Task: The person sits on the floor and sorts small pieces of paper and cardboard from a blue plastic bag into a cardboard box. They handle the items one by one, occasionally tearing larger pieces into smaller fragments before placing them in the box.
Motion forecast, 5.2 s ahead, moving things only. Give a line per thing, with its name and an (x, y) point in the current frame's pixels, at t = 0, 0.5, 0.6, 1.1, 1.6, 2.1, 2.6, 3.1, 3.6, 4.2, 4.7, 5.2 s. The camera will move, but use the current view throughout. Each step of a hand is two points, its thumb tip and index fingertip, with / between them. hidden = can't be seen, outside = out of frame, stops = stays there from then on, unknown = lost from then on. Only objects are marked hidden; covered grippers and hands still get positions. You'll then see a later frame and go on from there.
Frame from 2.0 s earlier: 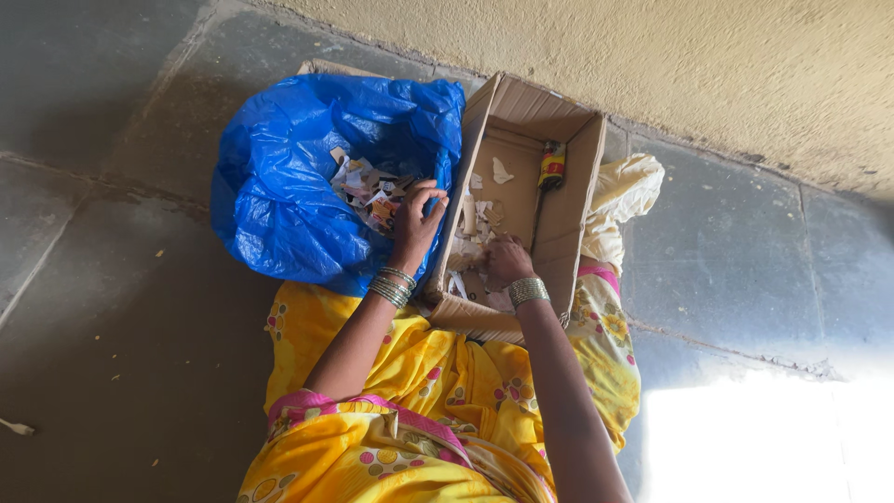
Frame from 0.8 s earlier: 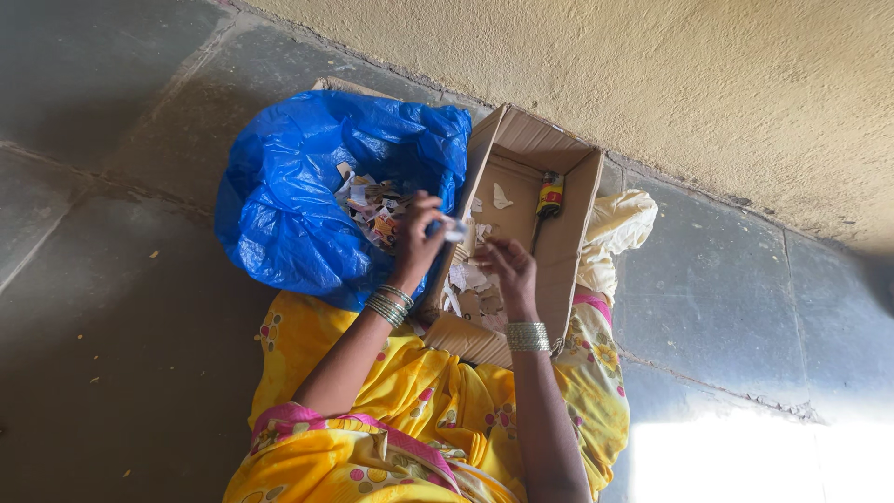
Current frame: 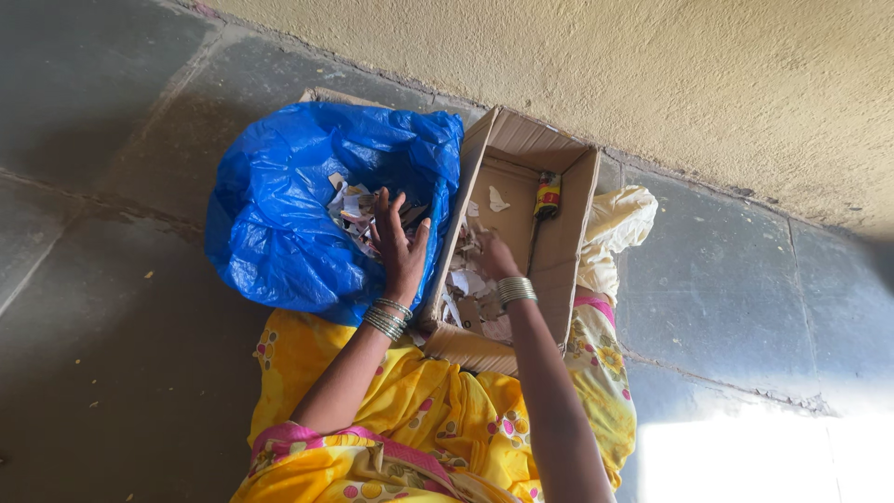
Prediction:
handful of paper and cardboard scraps: hidden hidden hidden (469, 242) (498, 252) (486, 277) (485, 284) (498, 284) stops
brown cardboard scrap: hidden hidden hidden hidden hidden hidden hidden (479, 270) (454, 237) (405, 233) (405, 233) hidden
left hand: (427, 220)/(401, 193) (432, 223)/(409, 196) (432, 223)/(409, 196) (434, 224)/(413, 198) (464, 240)/(456, 233) (484, 279)/(479, 261) (466, 237)/(463, 240) (484, 264)/(480, 240) (449, 225)/(446, 222) (480, 270)/(471, 268) (483, 271)/(477, 263) (451, 220)/(440, 208)
right hand: (464, 252)/(473, 225) (501, 254)/(507, 239) (491, 256)/(505, 223) (469, 262)/(463, 234) (486, 270)/(485, 259) (469, 296)/(470, 281) (471, 294)/(476, 278) (488, 280)/(479, 278) (488, 279)/(480, 284) (486, 281)/(479, 291) (482, 284)/(473, 289) (486, 280)/(478, 295)

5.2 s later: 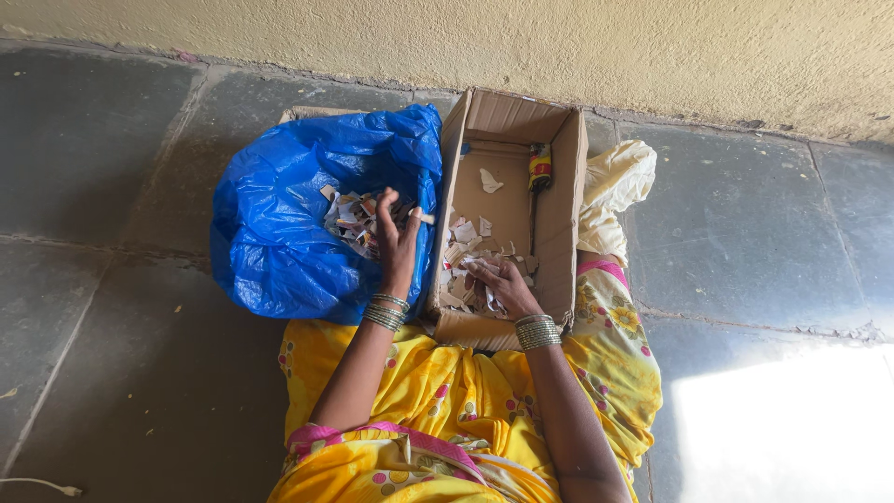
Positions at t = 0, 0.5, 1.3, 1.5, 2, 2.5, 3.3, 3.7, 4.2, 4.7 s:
handful of paper and cardboard scraps: (482, 271) (491, 290) (498, 284) (496, 284) (494, 282) (490, 272) (478, 245) hidden hidden hidden
large white paper scrap: (475, 263) (469, 259) (466, 243) (465, 243) (437, 218) hidden hidden hidden hidden hidden
left hand: (425, 213)/(414, 203) (459, 248)/(455, 248) (446, 232)/(441, 233) (448, 232)/(442, 232) (422, 216)/(418, 207) (484, 289)/(472, 266) (479, 272)/(469, 254) (471, 271)/(468, 262) (465, 249)/(459, 248) (451, 234)/(446, 232)
right hand: (471, 264)/(468, 280) (479, 257)/(471, 275) (490, 252)/(481, 262) (487, 255)/(479, 264) (483, 255)/(479, 263) (498, 241)/(483, 247) (490, 224)/(474, 232) (486, 228)/(471, 231) (482, 231)/(463, 233) (462, 244)/(460, 240)

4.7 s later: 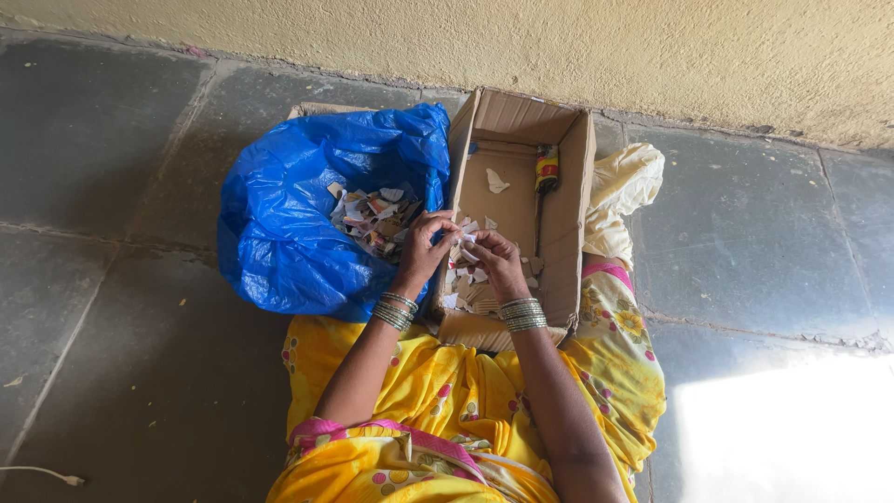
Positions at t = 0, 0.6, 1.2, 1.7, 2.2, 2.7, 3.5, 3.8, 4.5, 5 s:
left hand: (459, 233)/(454, 231) (466, 241)/(463, 233) (461, 236)/(457, 235) (463, 243)/(460, 232) (470, 247)/(459, 222) (463, 246)/(457, 224) (459, 241)/(463, 237) (464, 242)/(463, 246) (459, 236)/(457, 244) (443, 220)/(431, 208)
right hand: (470, 243)/(468, 239) (476, 240)/(471, 242) (476, 241)/(471, 241) (480, 243)/(480, 241) (482, 242)/(490, 241) (480, 244)/(487, 242) (475, 248)/(480, 242) (475, 247)/(476, 247) (495, 233)/(480, 239) (484, 239)/(482, 239)

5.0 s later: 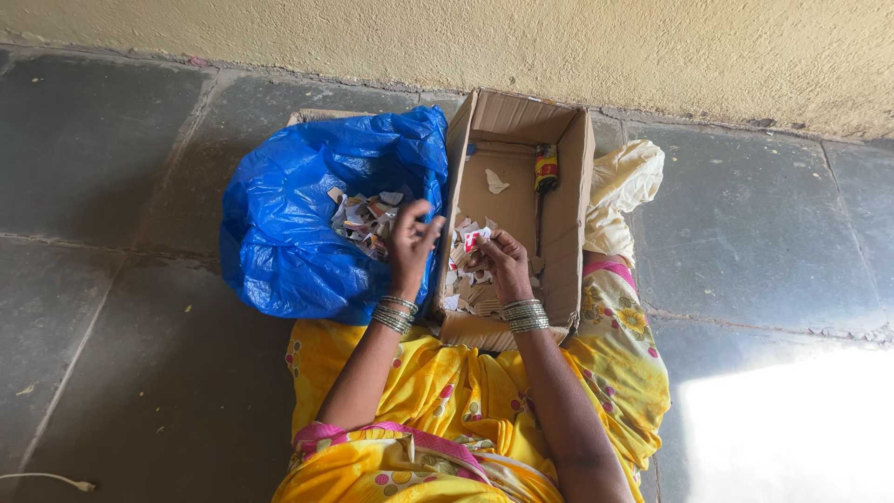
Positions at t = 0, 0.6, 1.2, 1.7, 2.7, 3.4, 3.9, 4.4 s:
white paper piece: hidden hidden hidden (475, 269) (460, 240) hidden hidden hidden
white paper piece: hidden hidden hidden hidden hidden (487, 263) (477, 243) (432, 231)
left hand: (442, 221)/(429, 208) (429, 218)/(411, 204) (463, 242)/(452, 243) (413, 209)/(387, 191) (458, 236)/(449, 233) (423, 215)/(396, 189) (460, 235)/(454, 234) (417, 218)/(418, 217)
right hand: (483, 239)/(481, 239) (481, 245)/(482, 236) (490, 234)/(490, 224) (481, 261)/(472, 253) (478, 243)/(480, 237) (486, 274)/(492, 252) (486, 256)/(484, 254) (471, 265)/(468, 260)

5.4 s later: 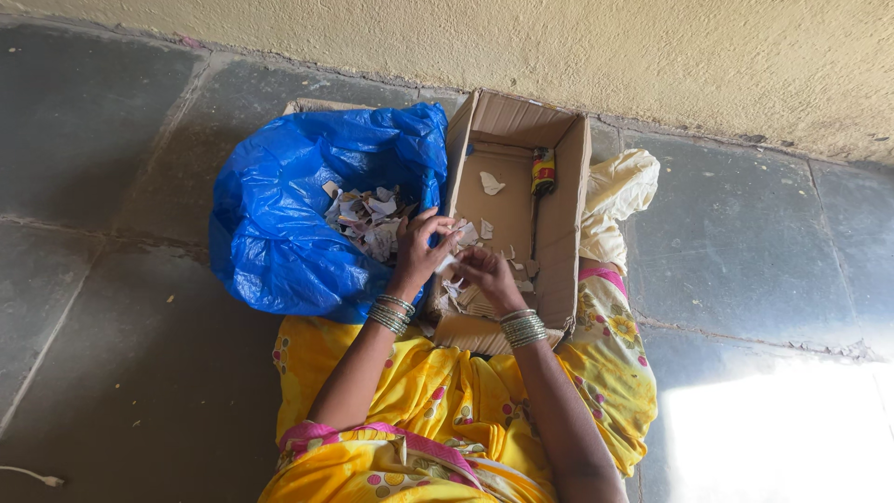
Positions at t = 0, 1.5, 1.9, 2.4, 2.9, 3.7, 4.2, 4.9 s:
brown corrugated cardboard strip: hidden hidden (487, 260) (467, 251) (422, 220) (394, 244) hidden hidden
red-orange paper scrap: hidden (468, 281) (468, 281) (468, 281) (468, 281) (463, 253) hidden hidden
tiny white paper scrap: hidden hidden hidden hidden hidden (462, 225) (462, 225) (464, 207)
left hand: (457, 236)/(450, 227) (448, 227)/(442, 222) (472, 261)/(462, 260) (472, 245)/(459, 233) (421, 214)/(416, 213) (461, 245)/(450, 247) (414, 214)/(379, 191) (414, 214)/(384, 193)
right hand: (455, 266)/(453, 260) (474, 257)/(470, 248) (486, 267)/(486, 259) (475, 267)/(482, 249) (473, 269)/(481, 248) (512, 228)/(507, 209) (471, 243)/(468, 228) (470, 215)/(468, 208)

